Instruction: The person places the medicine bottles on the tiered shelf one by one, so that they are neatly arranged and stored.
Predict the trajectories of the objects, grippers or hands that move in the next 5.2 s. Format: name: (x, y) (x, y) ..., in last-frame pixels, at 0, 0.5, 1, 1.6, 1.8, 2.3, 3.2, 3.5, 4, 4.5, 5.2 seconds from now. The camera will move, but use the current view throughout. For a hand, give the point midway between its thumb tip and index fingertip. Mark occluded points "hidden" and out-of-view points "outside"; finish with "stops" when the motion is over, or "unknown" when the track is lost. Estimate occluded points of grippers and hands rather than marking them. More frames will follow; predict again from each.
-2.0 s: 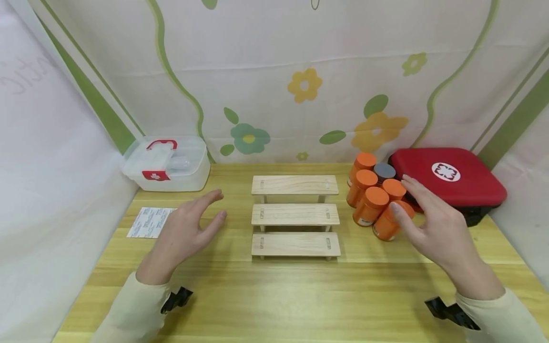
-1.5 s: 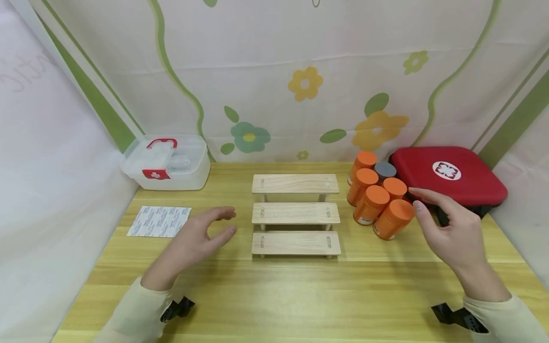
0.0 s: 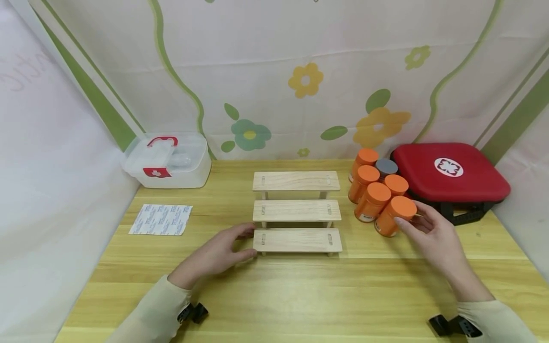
orange medicine bottle: (395, 216) (395, 216) (395, 216) (400, 216) (401, 213) (400, 209) (379, 197) (369, 193) (347, 184) (329, 179) (316, 175)
right hand: (407, 212) (405, 213) (407, 213) (411, 212) (411, 211) (411, 206) (390, 196) (381, 191) (359, 183) (341, 178) (328, 174)

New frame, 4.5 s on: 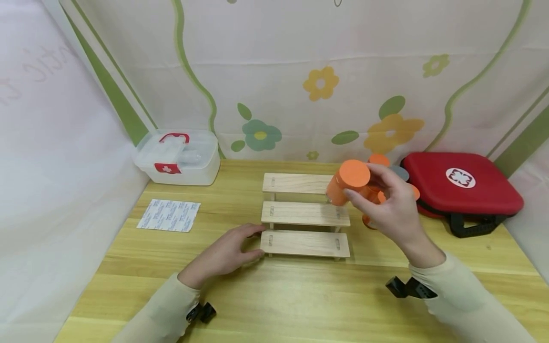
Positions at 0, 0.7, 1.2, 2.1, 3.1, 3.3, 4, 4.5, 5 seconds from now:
orange medicine bottle: (347, 183) (334, 179) (324, 174) (304, 168) (284, 165) (282, 165) (277, 165) stops
right hand: (354, 183) (341, 178) (331, 172) (311, 162) (287, 159) (284, 157) (278, 161) (278, 166) (293, 169)

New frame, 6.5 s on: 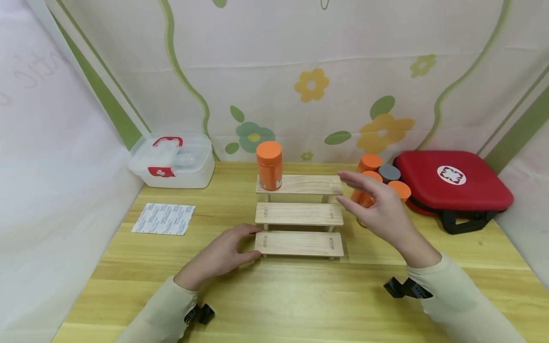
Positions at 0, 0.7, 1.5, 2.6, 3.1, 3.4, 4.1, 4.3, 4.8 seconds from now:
right hand: (341, 189) (363, 195) (391, 203) (391, 206) (381, 203) (376, 201) (376, 201) (377, 201) (380, 200)

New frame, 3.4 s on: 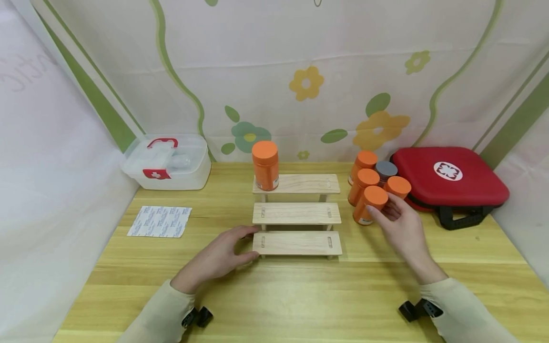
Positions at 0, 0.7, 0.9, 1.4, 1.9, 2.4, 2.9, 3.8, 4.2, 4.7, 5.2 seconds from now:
orange medicine bottle: (370, 205) (370, 205) (371, 205) (373, 204) (376, 201) (378, 197) (378, 191) (365, 180) (353, 171) (340, 167) (332, 165)
right hand: (374, 199) (373, 199) (374, 199) (378, 198) (384, 195) (386, 193) (389, 185) (374, 172) (362, 164) (348, 158) (338, 156)

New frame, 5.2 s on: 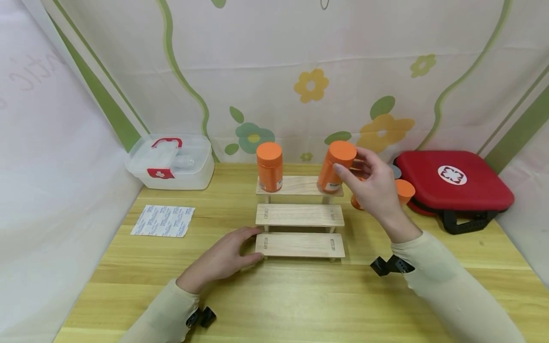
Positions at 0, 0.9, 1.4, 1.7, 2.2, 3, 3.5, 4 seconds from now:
right hand: (342, 158) (336, 162) (347, 172) (358, 180) (385, 190) (411, 195) (419, 192) (412, 189)

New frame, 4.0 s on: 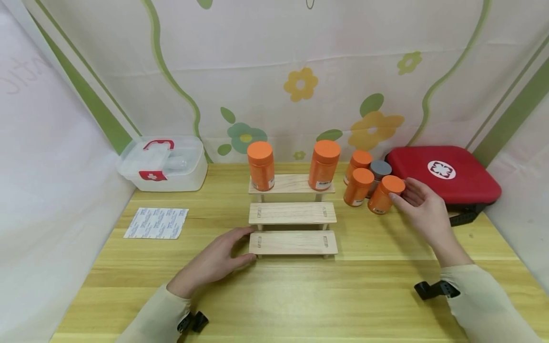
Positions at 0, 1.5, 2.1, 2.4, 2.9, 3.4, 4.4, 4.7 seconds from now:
orange medicine bottle: (386, 194) (384, 194) (384, 195) (386, 195) (383, 199) (363, 204) (321, 209) (305, 206)
right hand: (402, 185) (396, 190) (397, 190) (401, 190) (406, 191) (394, 195) (353, 197) (338, 199)

